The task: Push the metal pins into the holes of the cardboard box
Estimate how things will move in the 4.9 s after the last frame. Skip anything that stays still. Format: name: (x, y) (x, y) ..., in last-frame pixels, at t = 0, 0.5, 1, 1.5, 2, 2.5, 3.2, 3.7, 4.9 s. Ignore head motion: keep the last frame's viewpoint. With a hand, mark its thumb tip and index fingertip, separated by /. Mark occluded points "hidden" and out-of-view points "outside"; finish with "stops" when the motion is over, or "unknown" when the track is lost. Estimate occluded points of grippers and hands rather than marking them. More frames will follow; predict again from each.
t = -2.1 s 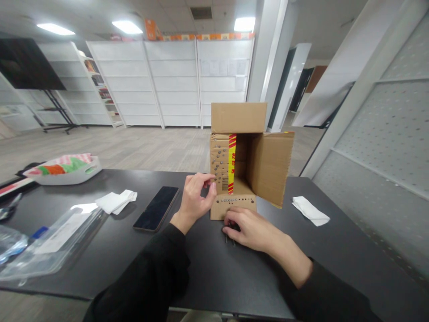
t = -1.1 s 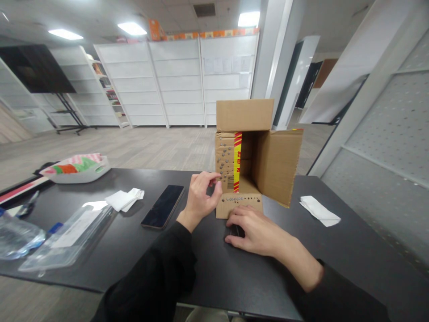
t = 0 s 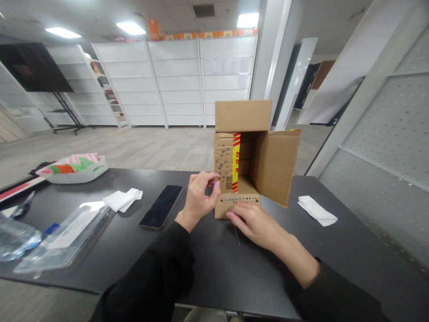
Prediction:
thin metal pin: (229, 221) (244, 196) (243, 196) (234, 199) (235, 198) (237, 198) (239, 198) hidden hidden
left hand: (216, 184)/(218, 178) (217, 183)/(219, 178) (220, 187)/(223, 184) (223, 195)/(225, 194) (224, 199)/(224, 198) stops
right hand: (229, 214)/(231, 223) (249, 189)/(246, 197) (248, 190)/(245, 198) (241, 198)/(238, 201) (242, 200)/(238, 202) (244, 199)/(242, 200) (246, 201)/(244, 202) (243, 215)/(236, 215) (240, 235)/(235, 237)

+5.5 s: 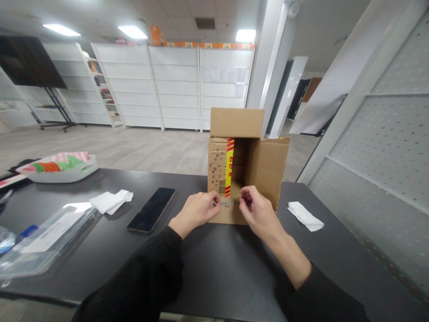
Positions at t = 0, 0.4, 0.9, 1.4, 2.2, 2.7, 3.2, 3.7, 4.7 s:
right hand: (242, 200)/(240, 196) (243, 199)/(241, 198) (242, 203)/(239, 204) (240, 205)/(237, 206) (241, 204)/(241, 208) (243, 206)/(241, 207) (244, 204)/(241, 205) (243, 205)/(239, 206) (238, 206)/(235, 207)

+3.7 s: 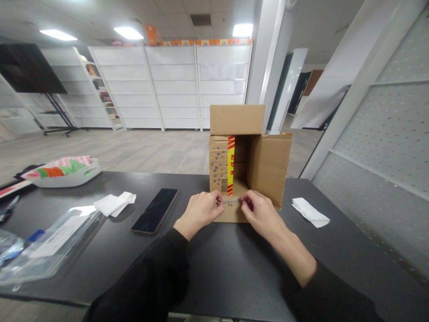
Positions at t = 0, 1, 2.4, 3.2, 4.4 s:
left hand: (220, 204)/(220, 203) (220, 204)/(219, 204) (220, 196)/(223, 194) (220, 194)/(223, 193) (222, 201)/(226, 200)

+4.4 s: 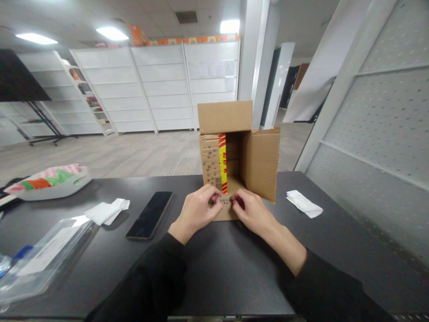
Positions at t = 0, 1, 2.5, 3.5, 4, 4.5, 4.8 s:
thin metal pin: (228, 200) (222, 212) (217, 240) (217, 236) stops
left hand: (217, 200)/(220, 199) (219, 211)/(221, 211) (208, 187)/(208, 192) stops
right hand: (236, 202)/(233, 204) (226, 216)/(225, 219) (222, 240)/(210, 239) (220, 242)/(215, 238) (219, 241)/(216, 239) (218, 242)/(215, 238) (220, 222)/(219, 224)

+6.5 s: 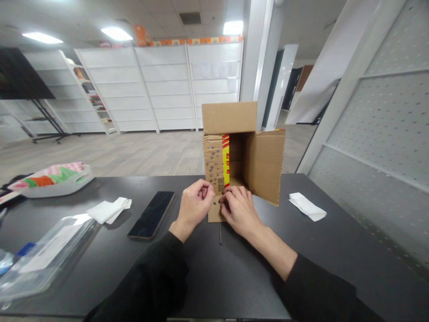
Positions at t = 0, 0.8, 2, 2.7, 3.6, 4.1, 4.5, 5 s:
thin metal pin: hidden (221, 204) (221, 238) (231, 235) (221, 234) (222, 236) stops
right hand: (224, 204)/(222, 204) (227, 207)/(224, 209) (232, 240)/(224, 242) (239, 238)/(234, 237) (224, 237)/(216, 237) (220, 247)/(219, 239) stops

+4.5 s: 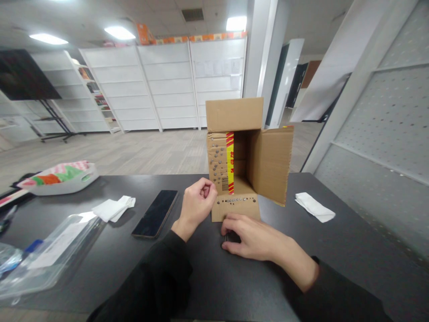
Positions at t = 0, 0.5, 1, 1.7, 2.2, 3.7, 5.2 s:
thin metal pin: hidden hidden hidden (228, 199) (227, 202) (228, 233) (228, 238)
right hand: (227, 247)/(225, 239) (226, 247)/(223, 240) (231, 210)/(229, 204) (232, 206)/(229, 203) (232, 205)/(228, 202) (241, 237)/(235, 239) (237, 252)/(223, 239)

